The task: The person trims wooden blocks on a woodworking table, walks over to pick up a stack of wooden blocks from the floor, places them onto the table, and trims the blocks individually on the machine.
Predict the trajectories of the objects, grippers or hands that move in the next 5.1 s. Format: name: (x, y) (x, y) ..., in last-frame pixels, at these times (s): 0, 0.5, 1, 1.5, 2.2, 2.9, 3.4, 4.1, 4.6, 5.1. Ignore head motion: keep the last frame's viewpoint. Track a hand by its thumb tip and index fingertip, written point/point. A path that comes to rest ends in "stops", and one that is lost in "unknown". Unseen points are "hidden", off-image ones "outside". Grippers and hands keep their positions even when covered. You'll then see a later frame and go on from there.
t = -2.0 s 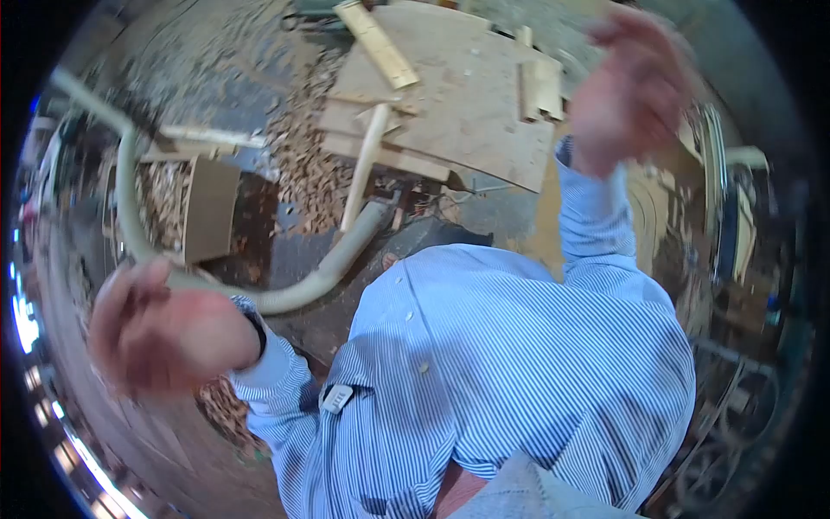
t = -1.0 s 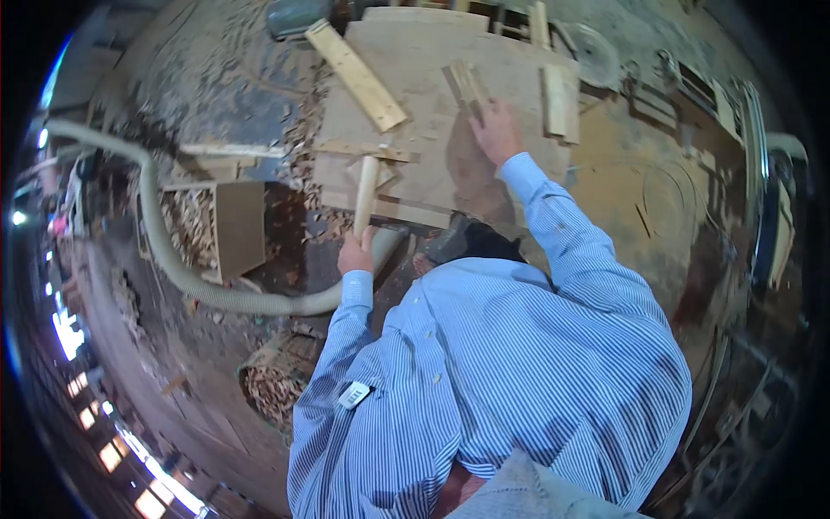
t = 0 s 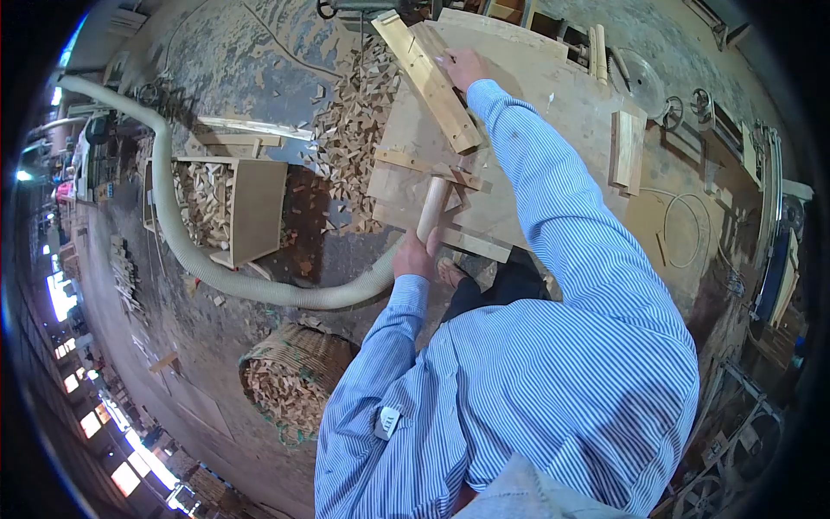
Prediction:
plywood sliding table with wooden handle and angled fence: (497, 140) (507, 113) (523, 81) (516, 103) (504, 119) (521, 80) (513, 109) (507, 107) (518, 81) (515, 100)
short wooden block: (433, 48) (440, 28) (452, 3) (457, 20) (432, 31) (452, 2) (449, 29) (431, 20) outside (453, 21)
left hand: (435, 230)/(417, 239) (445, 204)/(426, 212) (458, 163)/(438, 174) (451, 192)/(430, 202) (440, 220)/(423, 230) (459, 161)/(439, 174) (447, 202)/(426, 211) (445, 207)/(427, 217) (458, 165)/(438, 177) (451, 190)/(430, 199)
right hand: (437, 58)/(445, 52) (444, 35)/(451, 32) (458, 8)/(461, 5) (475, 34)/(478, 31) (443, 42)/(445, 41) (461, 8)/(465, 6) (459, 39)/(465, 40) (438, 24)/(445, 23) (450, 1)/outside (458, 25)/(468, 23)

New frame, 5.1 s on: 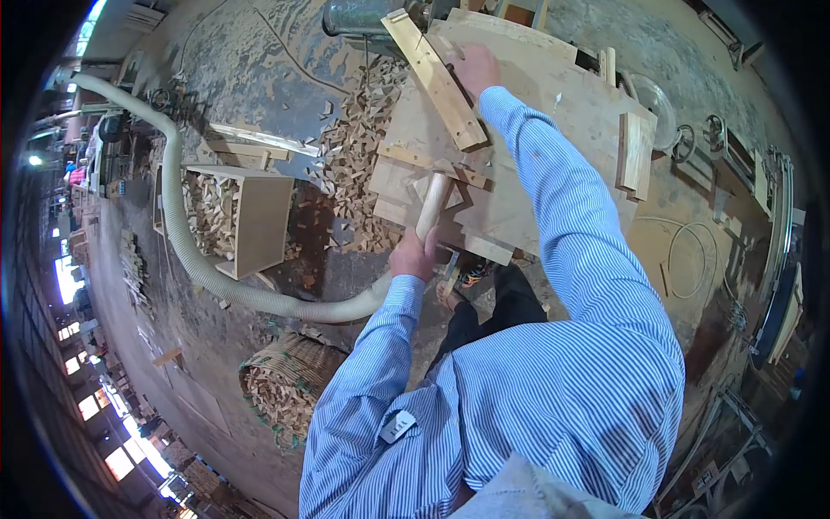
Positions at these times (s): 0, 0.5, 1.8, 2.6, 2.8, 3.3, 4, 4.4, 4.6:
plywood sliding table with wooden handle and angled fence: (506, 136) (491, 156) (518, 129) (491, 190) (489, 202) (520, 191) (510, 184) (498, 177) (497, 175)
short wooden block: (447, 49) (419, 56) hidden hidden hidden hidden hidden hidden hidden
short wooden block: (629, 152) (629, 152) (629, 152) (629, 152) (629, 152) (631, 195) (536, 108) (429, 77) (426, 75)
left hand: (434, 230)/(415, 236) (424, 260)/(406, 268) (442, 211)/(429, 219) (425, 269)/(411, 272) (423, 276)/(410, 277) (426, 273)/(409, 274) stops
right hand: (449, 56)/(461, 52) (429, 60)/(434, 60) (452, 34)/(454, 37) (269, 247)/(249, 204) (355, 250)/(353, 210) (632, 225)/(651, 222) (539, 133)/(545, 133) (443, 94)/(446, 90) (440, 89)/(442, 84)

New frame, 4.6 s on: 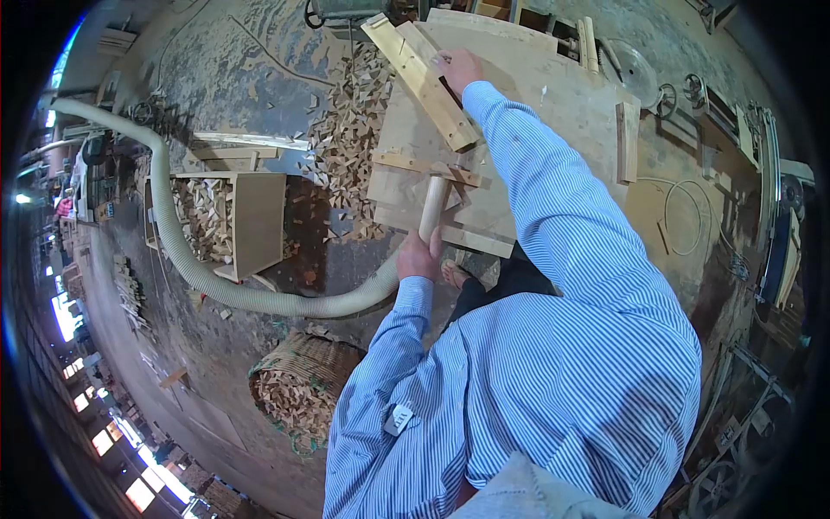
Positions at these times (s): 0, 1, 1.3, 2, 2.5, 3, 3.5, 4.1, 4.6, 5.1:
plywood sliding table with wooden handle and angled fence: (498, 134) (515, 74) (513, 91) (502, 110) (510, 84) (514, 80) (506, 106) (507, 97) (512, 77) (517, 106)
short wooden block: (421, 48) (443, 1) (454, 11) (422, 28) (432, 6) (454, 5) (430, 29) (422, 16) outside (496, 60)
left hand: (436, 229)/(419, 235) (456, 159)/(435, 170) (450, 180)/(430, 190) (441, 214)/(423, 225) (452, 176)/(433, 187) (453, 168)/(435, 179) (445, 207)/(426, 217) (446, 199)/(429, 211) (454, 167)/(436, 180) (450, 193)/(431, 202)
right hand: (436, 59)/(437, 56) (449, 12)/(451, 10) (462, 25)/(468, 20) (428, 39)/(433, 37) (437, 13)/(442, 13) (457, 6)/(465, 3) (437, 36)/(444, 39) (428, 20)/(436, 23) (433, 2)/(441, 4) (508, 53)/(501, 50)

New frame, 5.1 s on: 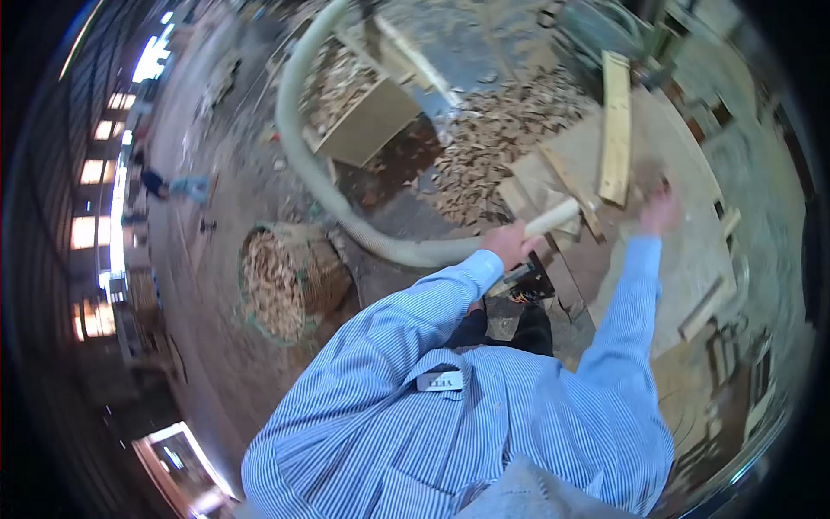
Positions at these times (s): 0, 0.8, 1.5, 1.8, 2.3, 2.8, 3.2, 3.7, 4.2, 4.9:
plywood sliding table with wooden handle and angled fence: (638, 227) (598, 246) (617, 252) (612, 243) (609, 232) (619, 223) (646, 208) (656, 202) (630, 218) (632, 216)
short wooden block: (703, 309) (703, 309) (675, 287) (655, 222) (600, 115) (606, 109) (619, 96) (629, 95) (610, 116) (613, 103)
left hand: (539, 240)/(519, 233) (501, 263)/(487, 255) (503, 260)/(488, 247) (500, 258)/(483, 249) (500, 258)/(480, 251) (512, 252)/(493, 246) (548, 231)/(527, 226) (563, 220)/(542, 214) (524, 242)/(505, 237) (529, 242)/(511, 236)
right hand: (665, 183)/(662, 176) (565, 226)/(575, 209) (674, 340)/(678, 348) (661, 270)/(664, 278) (607, 144)/(608, 150) (617, 128)/(618, 128) (642, 112)/(642, 114) (657, 116)/(664, 118) (629, 139)/(629, 141) (628, 119)/(632, 119)

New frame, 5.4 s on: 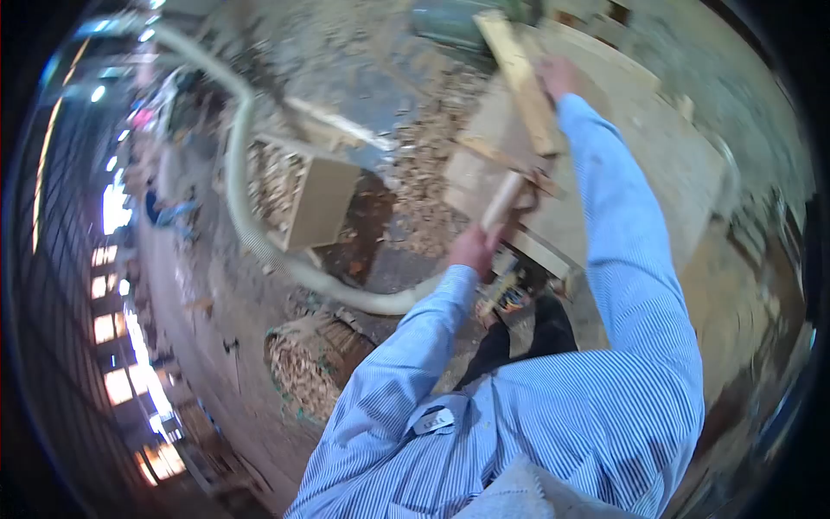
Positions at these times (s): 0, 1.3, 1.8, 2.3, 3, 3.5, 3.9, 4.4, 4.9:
plywood sliding table with wooden handle and angled fence: (584, 158) (568, 186) (582, 160) (582, 159) (565, 189) (576, 174) (588, 150) (582, 166) (579, 188)
short wooden block: (533, 49) (503, 73) (520, 51) (534, 55) (499, 74) (506, 55) (523, 38) hidden hidden
left hand: (499, 230)/(480, 230) (472, 273)/(454, 274) (494, 236)/(475, 240) (494, 235)/(475, 242) (468, 279)/(451, 280) (481, 259)/(463, 264) (498, 229)/(479, 234) (490, 241)/(475, 244) (475, 272)/(461, 274)
right hand: (532, 64)/(536, 69) (507, 85)/(514, 83) (522, 53)/(528, 54) (540, 54)/(551, 49) (504, 81)/(512, 82) (512, 62)/(519, 64) (532, 37)/(533, 41) (513, 67)/(524, 69) (692, 211)/(696, 204)

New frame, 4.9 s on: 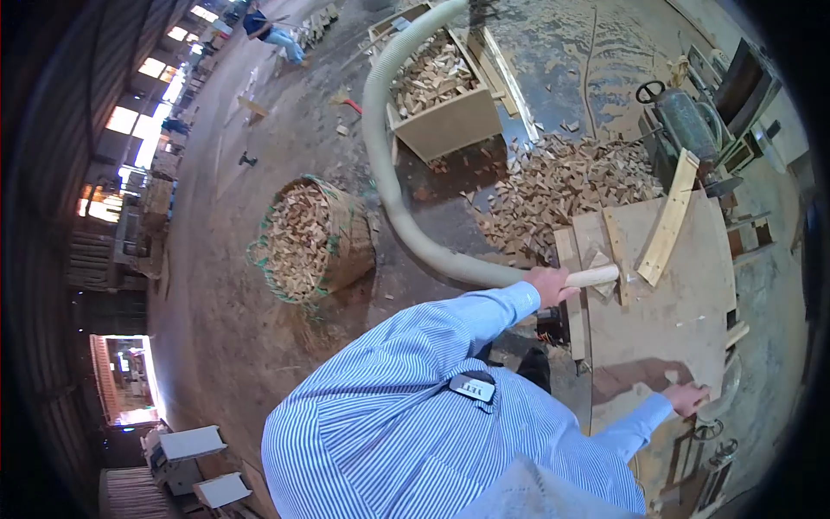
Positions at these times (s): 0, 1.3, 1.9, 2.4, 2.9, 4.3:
plywood sliding table with wooden handle and angled fence: (661, 305) (635, 340) stops
left hand: (576, 290)/(560, 281) (536, 301)/(522, 288) (535, 300)/(520, 284) (543, 295)/(531, 281) (536, 312)/(524, 289) (427, 450)/(444, 444)
right hand: (708, 385)/(710, 385) (550, 395)/(570, 388) (540, 465)/(548, 466) (410, 417)/(408, 419) (384, 394)/(389, 392) (336, 424)/(338, 422)

